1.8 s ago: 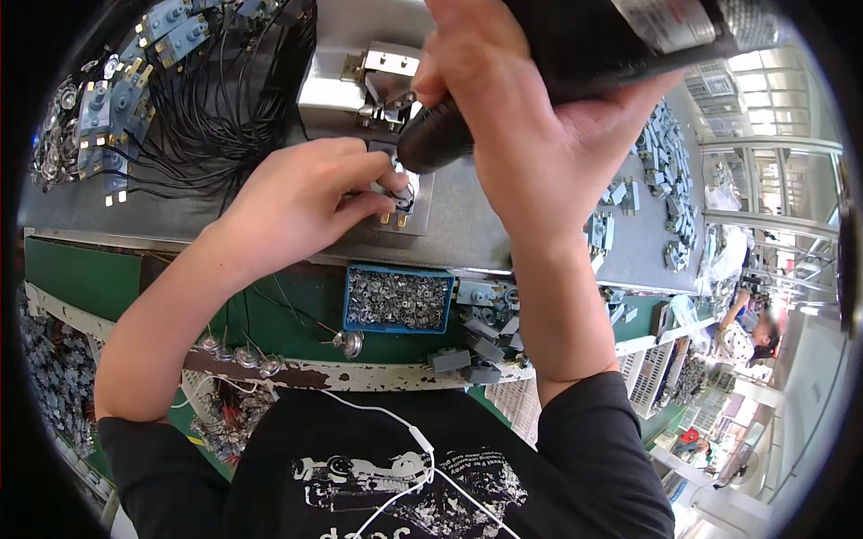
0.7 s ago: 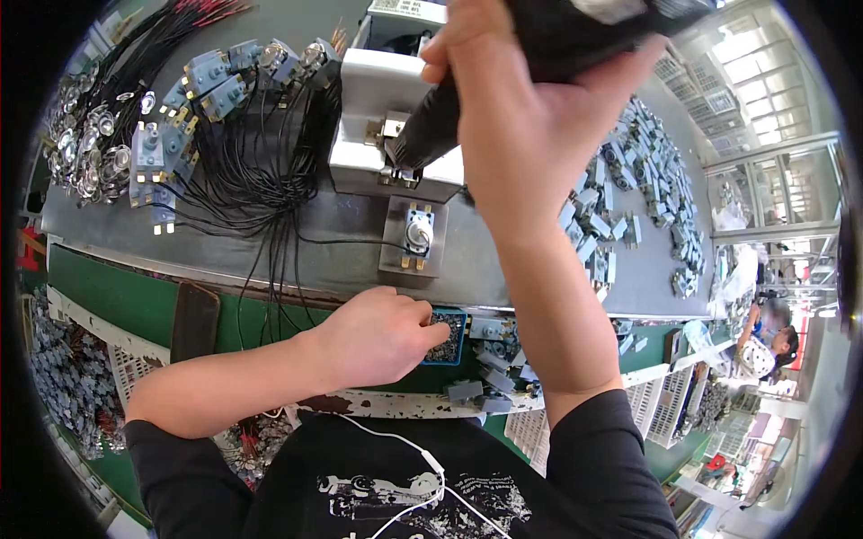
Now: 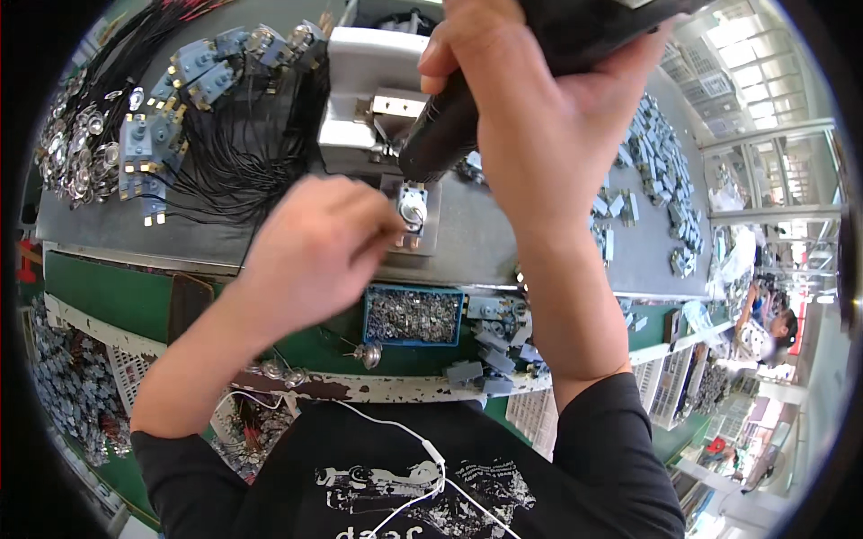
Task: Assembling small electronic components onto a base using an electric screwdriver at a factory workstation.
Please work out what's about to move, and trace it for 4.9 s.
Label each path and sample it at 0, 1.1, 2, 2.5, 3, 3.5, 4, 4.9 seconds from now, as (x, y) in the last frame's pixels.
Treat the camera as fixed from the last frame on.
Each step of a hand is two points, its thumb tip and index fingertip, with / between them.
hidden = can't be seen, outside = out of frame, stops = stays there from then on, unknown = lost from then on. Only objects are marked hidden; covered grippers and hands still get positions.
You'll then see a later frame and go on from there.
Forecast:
black electric screwdriver: (539, 47) (562, 123) (579, 127) (543, 88) stops
blue-grey thermostat base with wired metal cap: (413, 213) (413, 213) (407, 232) (182, 66) hidden hidden hidden hidden
blue-grey thermostat base: hidden hidden hidden hidden (535, 208) (432, 224) (409, 219) (414, 210)
round metal capsule with black lead: (368, 354) (368, 354) (368, 354) (368, 354) (368, 354) (371, 333) (411, 331) (426, 309)
left hand: (384, 242)/(384, 236) (401, 239)/(401, 198) (398, 250)/(413, 215) (164, 84)/(173, 41) (225, 274)/(224, 250) (326, 331)/(339, 320) (355, 335)/(372, 324) (369, 309)/(372, 292)
right hand: outside (441, 105)/(477, 58) (545, 86)/(502, 46) (561, 171)/(594, 148) (531, 221)/(535, 161) (429, 261)/(427, 186) (429, 245)/(413, 197) (419, 308)/(403, 307)

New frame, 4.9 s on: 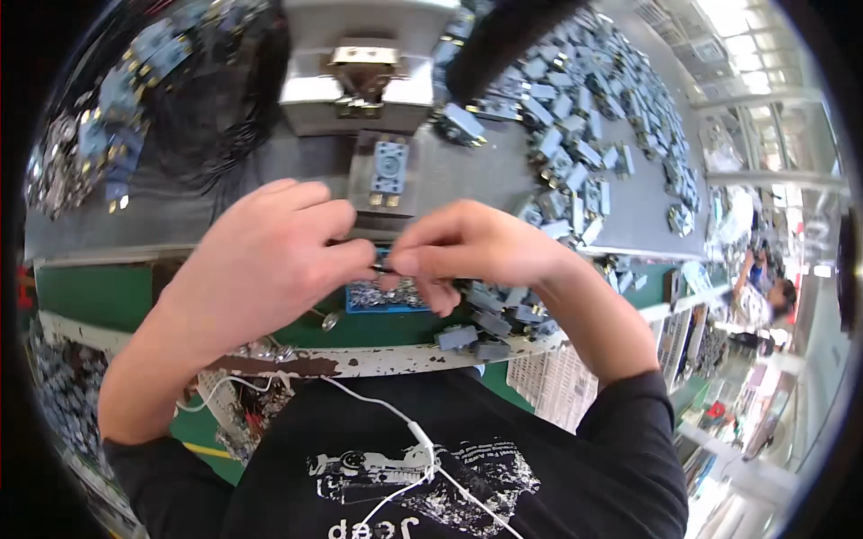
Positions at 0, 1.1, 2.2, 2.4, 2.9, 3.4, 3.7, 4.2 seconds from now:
black electric screwdriver: (512, 30) (512, 30) (512, 30) (512, 30) (512, 30) (512, 30) (512, 30) (587, 27)
round metal capsule with black lead: (402, 274) (433, 213) (414, 235) (408, 231) (383, 258) (384, 174) (378, 170) (379, 168)
left hand: (342, 280)/(344, 261) (332, 235)/(354, 207) (332, 231)/(356, 220) (324, 237)/(353, 223) (346, 292)/(357, 284) (360, 209)/(369, 171) (356, 195)/(364, 168) (359, 194)/(361, 175)
right hand: (394, 273)/(379, 275) (415, 230)/(395, 194) (411, 261)/(386, 205) (408, 251)/(384, 201) (388, 283)/(363, 246) (428, 200)/(422, 149) (674, 52)/(728, 24) outside

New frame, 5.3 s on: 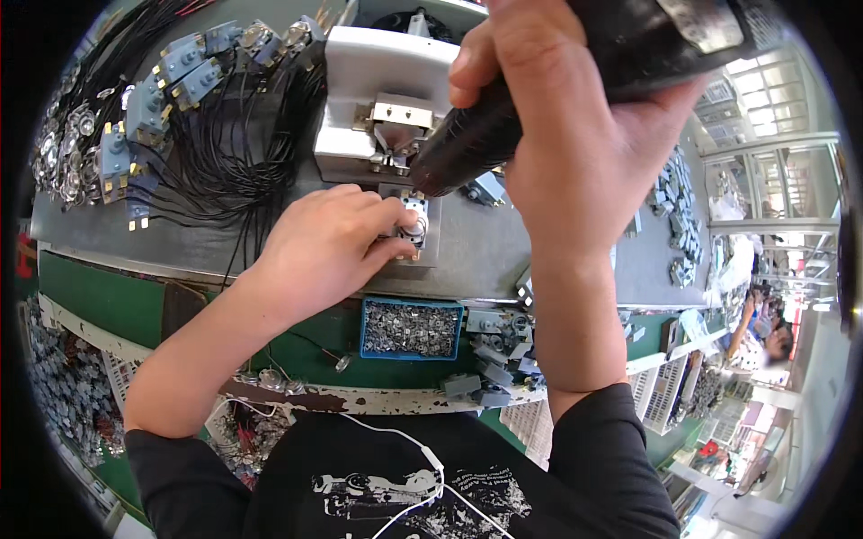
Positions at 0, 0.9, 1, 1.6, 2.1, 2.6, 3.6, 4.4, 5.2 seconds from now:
black electric screwdriver: (587, 74) (553, 79) (556, 79) (493, 103) (628, 144) (535, 23) (659, 160) (621, 151) (561, 155)
left hand: (407, 252)/(400, 227) (403, 243)/(398, 220) (404, 242)/(398, 219) (398, 249)/(394, 223) (394, 350)/(399, 343) (401, 347)/(414, 339) (405, 252)/(399, 241) (399, 248)/(405, 210) (407, 246)/(412, 203)
right hand: (437, 18)/outside (410, 39)/outside (412, 45)/outside (382, 95)/outside (587, 103)/(693, 74) outside (550, 132)/(652, 70) (515, 143)/(577, 51) (389, 114)/(410, 82)

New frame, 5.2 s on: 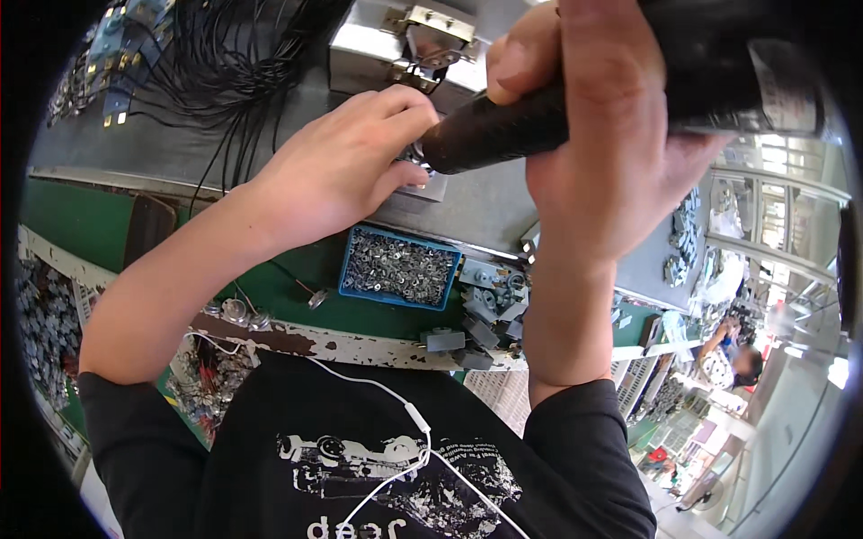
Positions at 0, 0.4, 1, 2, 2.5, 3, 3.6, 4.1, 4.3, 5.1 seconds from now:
black electric screwdriver: (634, 92) (643, 95) (649, 60) stops
blue-grey thermostat base: (419, 162) (423, 174) outside hidden hidden hidden hidden hidden hidden hidden
blue-grey thermostat base: hidden hidden hidden (580, 169) (428, 174) (425, 143) (428, 149) stops
round metal capsule with black lead: hidden hidden hidden hidden hidden (278, 334) (314, 309) (396, 285) (406, 273) (448, 224)
left hand: (412, 176)/(427, 129) (406, 189)/(434, 154) unknown
right hand: outside outside (555, 124)/(550, 86) (568, 178)/(587, 141) (408, 218)/(438, 131) (422, 175)/(438, 116) (330, 220)/(279, 224) (375, 297)/(357, 250) (428, 239)/(413, 191) (461, 213)/(421, 194)

